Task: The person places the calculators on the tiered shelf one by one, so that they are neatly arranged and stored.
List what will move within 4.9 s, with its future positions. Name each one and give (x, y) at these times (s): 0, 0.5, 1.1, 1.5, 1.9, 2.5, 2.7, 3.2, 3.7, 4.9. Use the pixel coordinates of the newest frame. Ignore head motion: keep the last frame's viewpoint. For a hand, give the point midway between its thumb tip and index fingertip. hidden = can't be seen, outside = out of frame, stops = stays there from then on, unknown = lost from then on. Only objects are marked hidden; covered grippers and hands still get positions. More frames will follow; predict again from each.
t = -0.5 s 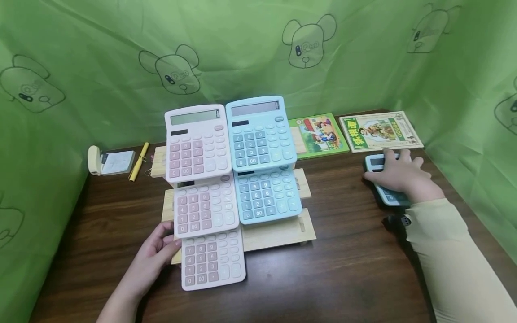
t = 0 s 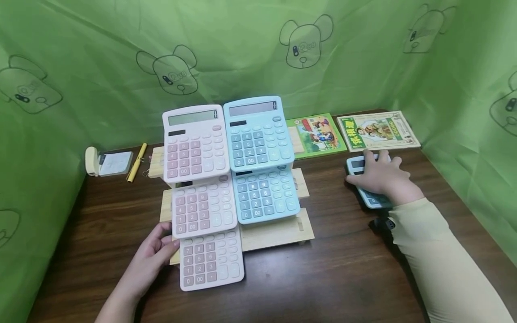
light blue calculator: (370, 182) (361, 187) (353, 191) (347, 204) (344, 232) (323, 243) (320, 241) (309, 243) (303, 246) (285, 247)
right hand: (357, 162) (346, 169) (328, 171) (317, 184) (314, 205) (301, 218) (301, 221) (302, 224) (301, 229) (295, 263)

